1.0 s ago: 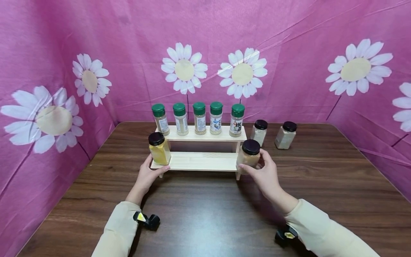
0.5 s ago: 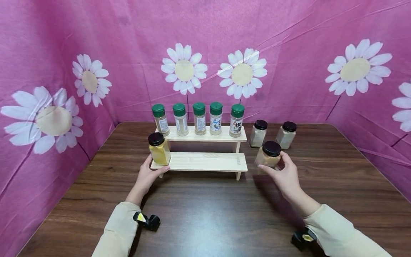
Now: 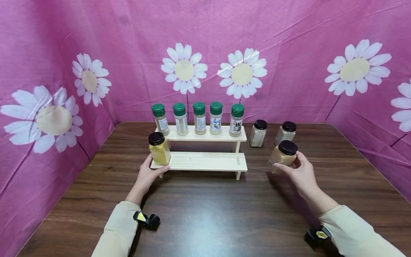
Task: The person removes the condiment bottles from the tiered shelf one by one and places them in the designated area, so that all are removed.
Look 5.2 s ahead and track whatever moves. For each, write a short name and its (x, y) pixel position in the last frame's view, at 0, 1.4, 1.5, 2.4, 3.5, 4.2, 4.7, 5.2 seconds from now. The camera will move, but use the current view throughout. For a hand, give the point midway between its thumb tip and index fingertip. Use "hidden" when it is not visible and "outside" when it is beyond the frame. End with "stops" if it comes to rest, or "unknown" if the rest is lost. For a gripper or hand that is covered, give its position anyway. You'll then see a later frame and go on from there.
black-lidded jar of tan spice: (283, 156) (311, 144) (312, 144) (313, 140) stops
right hand: (286, 159) (314, 145) (315, 144) (315, 140) (319, 138) (328, 142) (327, 146) (314, 149)

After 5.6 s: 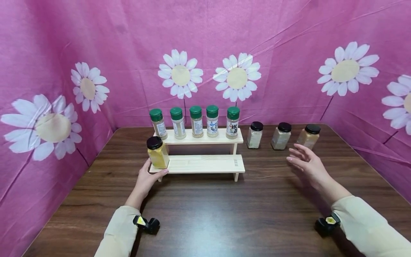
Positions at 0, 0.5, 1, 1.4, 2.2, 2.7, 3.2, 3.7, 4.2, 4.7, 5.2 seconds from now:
right hand: (298, 152) (279, 157) (258, 161) (241, 160) (211, 160) (197, 158) (184, 157) (173, 154) (166, 152) (160, 152) (160, 152)

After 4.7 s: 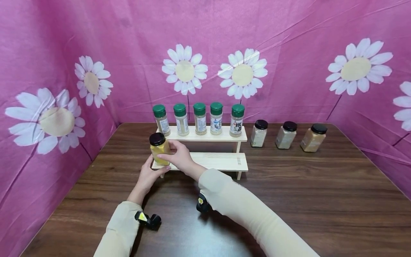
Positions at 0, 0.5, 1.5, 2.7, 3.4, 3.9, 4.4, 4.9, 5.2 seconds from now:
black-lidded jar of yellow spice: (160, 148) (160, 149) (180, 147) (236, 154) (265, 151) (268, 150) (268, 149) (264, 149) (264, 148)
right hand: (163, 149) (163, 149) (184, 147) (241, 154) (271, 152) (276, 151) (274, 149) (272, 150) (271, 149)

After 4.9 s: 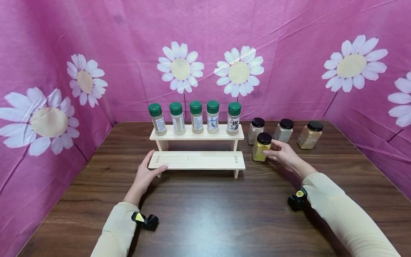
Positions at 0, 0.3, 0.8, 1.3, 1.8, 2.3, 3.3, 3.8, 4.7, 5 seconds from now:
right hand: (269, 148) (268, 147) (270, 146) (270, 145) (273, 139) (275, 129) (251, 117) (240, 118) stops

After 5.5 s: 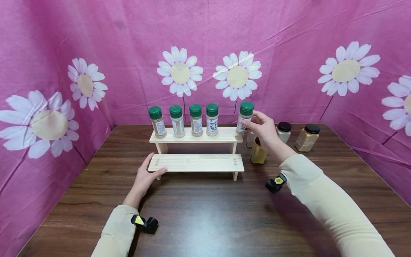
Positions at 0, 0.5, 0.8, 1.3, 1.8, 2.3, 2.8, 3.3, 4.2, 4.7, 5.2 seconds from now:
green-capped shaker with black lettering: (245, 119) (262, 116) (275, 115) (290, 120) (296, 133) (293, 144) (290, 148) stops
right hand: (247, 116) (266, 115) (282, 114) (299, 121) (302, 133) (300, 143) (295, 147) (294, 150) (294, 150) (295, 149) (298, 141)

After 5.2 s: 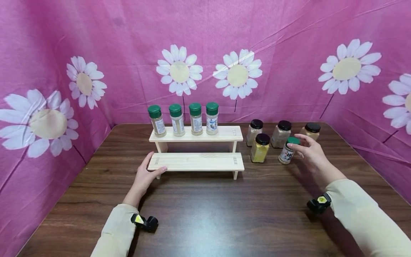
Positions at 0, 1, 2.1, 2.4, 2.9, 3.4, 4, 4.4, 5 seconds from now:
right hand: (298, 140) (298, 121) (251, 114) (239, 117) (225, 118) (218, 119) stops

